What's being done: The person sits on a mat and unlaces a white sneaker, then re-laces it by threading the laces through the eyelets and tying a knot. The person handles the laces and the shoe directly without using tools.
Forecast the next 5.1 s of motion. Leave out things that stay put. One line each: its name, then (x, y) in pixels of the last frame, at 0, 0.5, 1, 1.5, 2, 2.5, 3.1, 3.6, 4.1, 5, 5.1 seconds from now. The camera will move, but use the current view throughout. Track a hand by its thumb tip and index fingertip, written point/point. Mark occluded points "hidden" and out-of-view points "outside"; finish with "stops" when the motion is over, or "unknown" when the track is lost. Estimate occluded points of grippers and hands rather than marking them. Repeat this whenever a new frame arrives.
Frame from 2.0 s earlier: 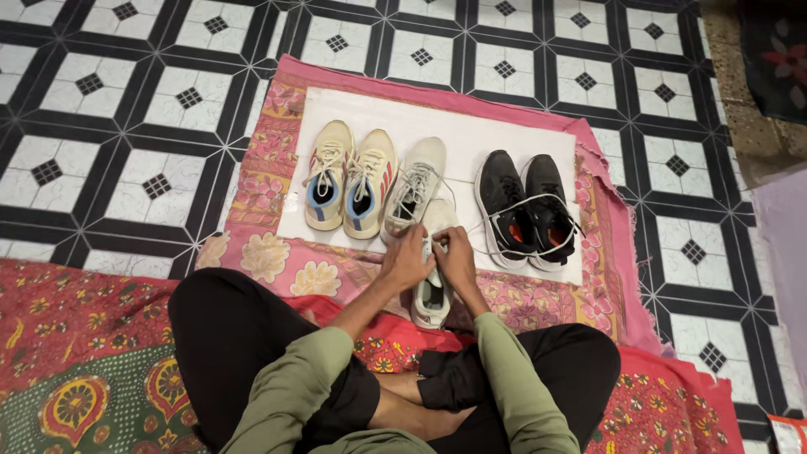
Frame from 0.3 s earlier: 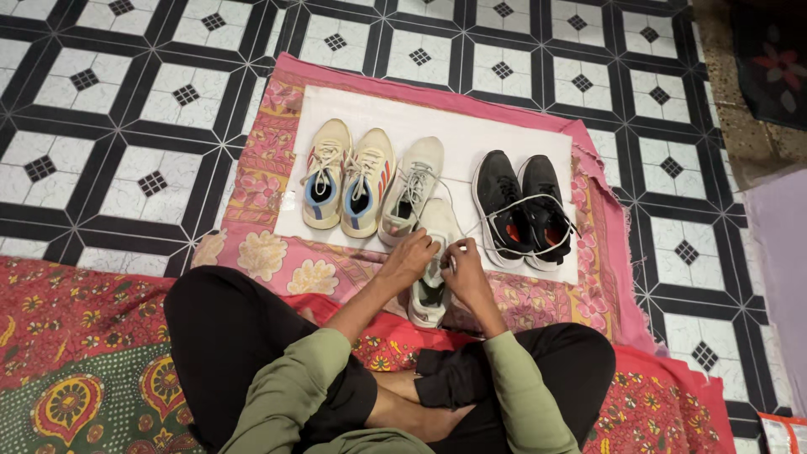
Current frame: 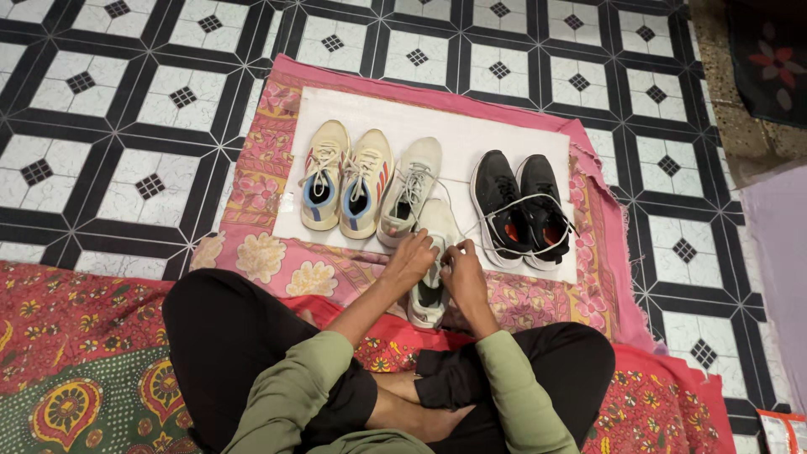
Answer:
white shoelace: (480, 222) (480, 220) (480, 218) (480, 218) (479, 219) (478, 219) (477, 218) (467, 224) stops
left hand: (427, 256)/(430, 254) (428, 258)/(432, 252) (433, 253)/(431, 254) (434, 254)/(432, 251) (432, 251)/(440, 245) (428, 259)/(440, 254) (446, 265)/(445, 263) (442, 265)/(440, 256) (446, 264)/(437, 249) (444, 266)/(444, 244) (440, 268)/(440, 249)
right hand: (445, 269)/(445, 258) (442, 259)/(441, 254) (439, 257)/(443, 251) (443, 250)/(446, 245) (444, 265)/(442, 248) (440, 268)/(458, 254) (446, 275)/(455, 270) (449, 276)/(460, 273) (447, 279)/(459, 272) (455, 272)/(458, 269) (457, 270)/(461, 271)

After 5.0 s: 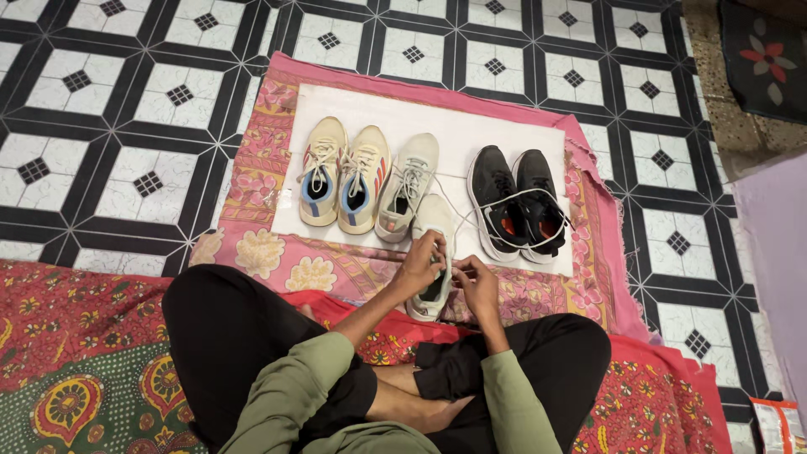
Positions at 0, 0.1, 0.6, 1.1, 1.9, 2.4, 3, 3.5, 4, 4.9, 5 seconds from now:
white shoelace: (462, 227) (462, 226) (458, 235) (457, 251) (461, 240) (457, 241) (461, 243) (460, 245) (461, 238) (459, 231) (458, 231)
left hand: (443, 265)/(443, 243) (439, 267)/(440, 248) (428, 256)/(415, 248) (410, 260)/(410, 248) (419, 271)/(420, 250) (414, 263)/(408, 247) (420, 264)/(412, 251) (427, 245)/(429, 234) (433, 234)/(425, 227) (416, 226)/(423, 214) (421, 218)/(425, 212)
right hand: (454, 271)/(457, 268) (456, 269)/(461, 270) (472, 264)/(475, 266) (541, 289)/(543, 290) (513, 255)/(523, 248) (462, 265)/(468, 271) (519, 249)/(519, 249) (505, 262)/(494, 249) (455, 281)/(480, 251) (445, 290)/(458, 273) (445, 291)/(458, 276)

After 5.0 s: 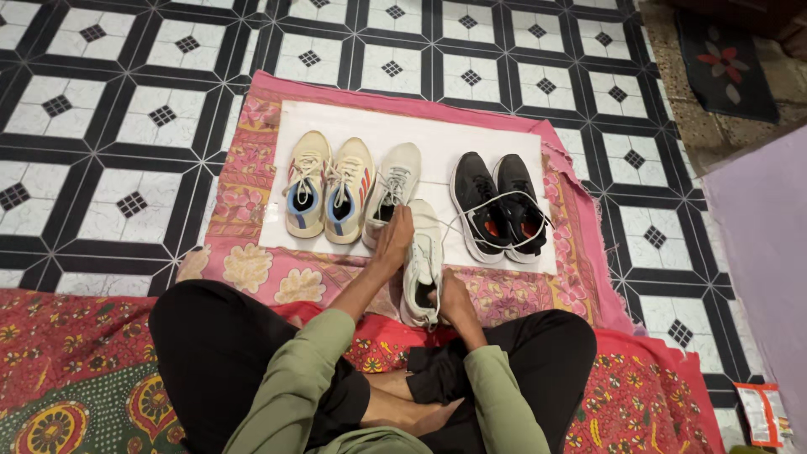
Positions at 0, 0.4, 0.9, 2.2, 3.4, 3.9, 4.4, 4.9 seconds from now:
white shoelace: (441, 237) (452, 236) (456, 240) (455, 209) (426, 240) stops
left hand: (405, 227)/(408, 221) (430, 235)/(428, 223) (440, 237)/(441, 230) (365, 174)/(354, 132) (420, 246)/(423, 245) (425, 246)/(423, 244) stops
right hand: (433, 297)/(445, 282) (440, 281)/(452, 263) (497, 248)/(487, 253) (563, 207)/(561, 202) (437, 239)/(436, 237) stops

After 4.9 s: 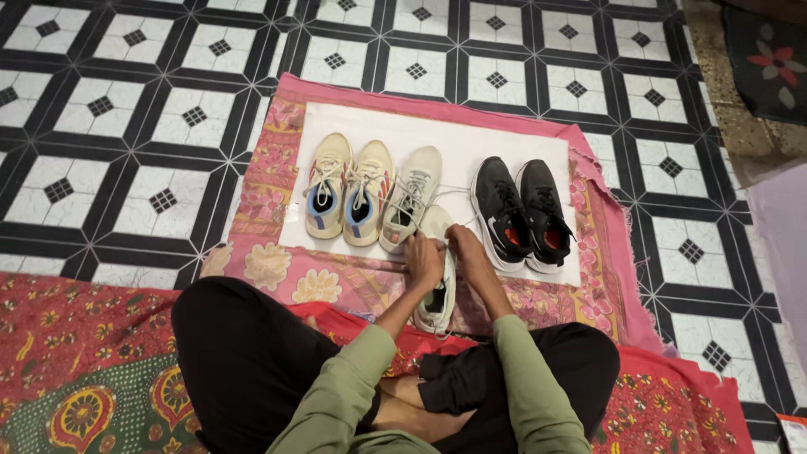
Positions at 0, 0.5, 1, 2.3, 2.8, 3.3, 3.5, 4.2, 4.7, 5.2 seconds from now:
white shoelace: (445, 243) (449, 246) (453, 242) (444, 250) (424, 280) (449, 248) (444, 252) (440, 267) (442, 271) (437, 260)
left hand: (444, 249)/(442, 248) (439, 250)/(439, 252) (440, 247)/(439, 244) (436, 254)/(436, 253) (380, 348)/(386, 342) (442, 255)/(440, 253) (441, 257)/(436, 257) (437, 257)/(433, 250) (438, 257)/(433, 260) (434, 266)/(436, 270)
right hand: (454, 245)/(453, 236) (452, 249)/(455, 237) (443, 272)/(461, 267) (451, 263)/(457, 265) (451, 261)/(457, 264) (451, 260)/(457, 265) (449, 260)/(456, 264) (448, 260)/(454, 264) (449, 259)/(454, 263) (445, 264)/(447, 260)

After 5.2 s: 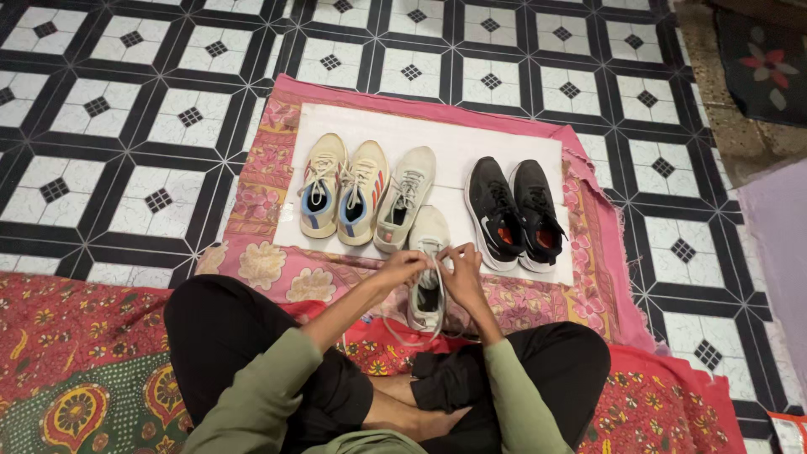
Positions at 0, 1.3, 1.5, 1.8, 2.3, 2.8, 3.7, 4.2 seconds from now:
left hand: (428, 265)/(430, 269) (401, 259)/(405, 264) (414, 265)/(412, 264) (422, 274)/(407, 261) (418, 259)/(411, 252) (413, 255)/(413, 248) (411, 249)/(410, 249) (389, 241)/(392, 242)
right hand: (439, 263)/(441, 260) (449, 251)/(455, 254) (445, 255)/(449, 242) (433, 260)/(434, 259) (437, 248)/(436, 246) (423, 254)/(425, 251) (421, 256)/(423, 252) (424, 257)/(443, 236)

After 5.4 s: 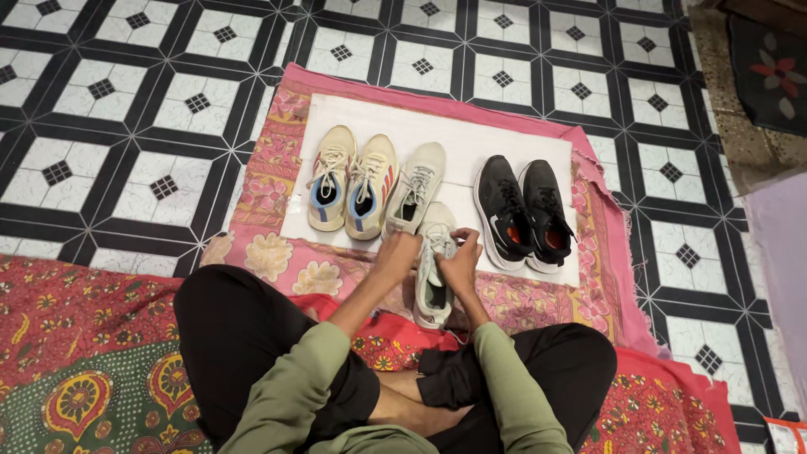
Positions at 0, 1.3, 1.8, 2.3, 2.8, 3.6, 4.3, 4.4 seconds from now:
white shoelace: (435, 242) (438, 246) (442, 250) (442, 247) (430, 253) (452, 238) (453, 247) (453, 246)
left hand: (410, 251)/(414, 246) (412, 220)/(410, 209) (428, 244)/(428, 240) (427, 237)/(428, 231) (351, 226)/(355, 219) (449, 242)/(450, 227) (441, 256)/(440, 250) (443, 254)/(440, 247)
right hand: (437, 255)/(459, 232) (488, 225)/(488, 222) (475, 239)/(474, 250) (473, 247)/(492, 215) (466, 255)/(453, 244) (466, 238)/(464, 233) (462, 249)/(462, 245) (461, 248)/(463, 244)

